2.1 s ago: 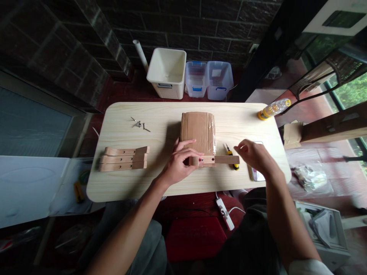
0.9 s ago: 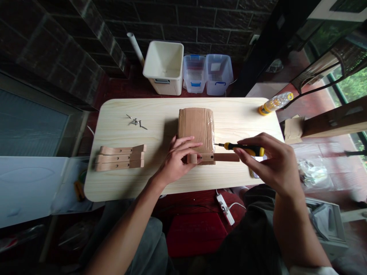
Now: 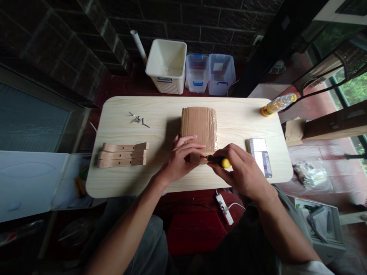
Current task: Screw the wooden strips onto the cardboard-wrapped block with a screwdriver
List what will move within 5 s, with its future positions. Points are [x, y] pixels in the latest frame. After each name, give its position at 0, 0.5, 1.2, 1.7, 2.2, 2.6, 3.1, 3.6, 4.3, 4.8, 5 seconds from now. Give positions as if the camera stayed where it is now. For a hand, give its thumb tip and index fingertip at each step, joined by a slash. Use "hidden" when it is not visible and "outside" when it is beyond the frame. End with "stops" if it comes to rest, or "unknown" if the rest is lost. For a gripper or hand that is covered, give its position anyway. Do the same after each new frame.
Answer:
yellow and black screwdriver: [218, 160] [216, 158] [216, 158] [215, 156] [211, 153] [207, 156] [208, 159] [206, 159] [210, 159] [209, 162] [207, 162]
right hand: [212, 166]/[213, 160] [212, 164]/[213, 159] [213, 164]/[213, 158] [209, 163]/[211, 156] [208, 164]/[198, 149] [217, 164]/[198, 150] [215, 166]/[201, 154] [214, 166]/[195, 153] [215, 165]/[201, 156] [213, 168]/[198, 157] [210, 171]/[195, 155]

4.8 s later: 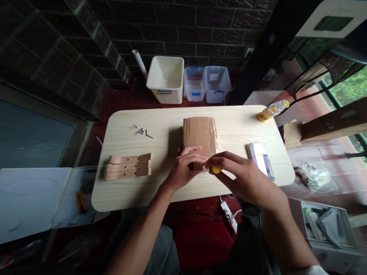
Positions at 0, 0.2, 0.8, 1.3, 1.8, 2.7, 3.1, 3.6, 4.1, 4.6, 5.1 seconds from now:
right hand: [217, 175]/[203, 165] [215, 177]/[201, 164] [218, 173]/[201, 162] [218, 172]/[203, 159] [217, 171]/[203, 157] [212, 177]/[202, 156] [217, 179]/[201, 168] [221, 178]/[205, 170] [219, 175]/[208, 163] [215, 176]/[207, 164] [219, 174]/[204, 167]

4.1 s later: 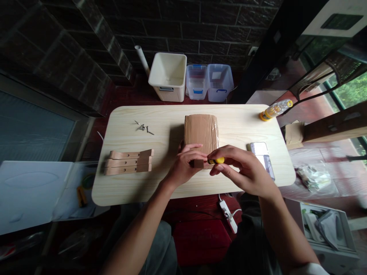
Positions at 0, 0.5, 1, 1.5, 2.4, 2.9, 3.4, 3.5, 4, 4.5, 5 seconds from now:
right hand: [220, 172]/[209, 160] [216, 173]/[208, 161] [220, 171]/[205, 164] [217, 172]/[208, 166] [217, 172]/[205, 166] [216, 172]/[209, 162] [217, 171]/[206, 159] [217, 170]/[206, 159] [216, 169]/[208, 156] [214, 169]/[204, 154] [217, 168]/[205, 155]

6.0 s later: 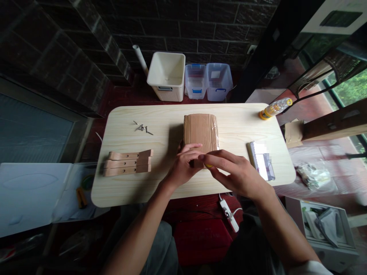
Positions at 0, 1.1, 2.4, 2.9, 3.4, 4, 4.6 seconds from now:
right hand: [214, 171]/[199, 161] [213, 169]/[199, 155] [214, 170]/[201, 155] [214, 168]/[201, 156] [214, 165]/[206, 151] stops

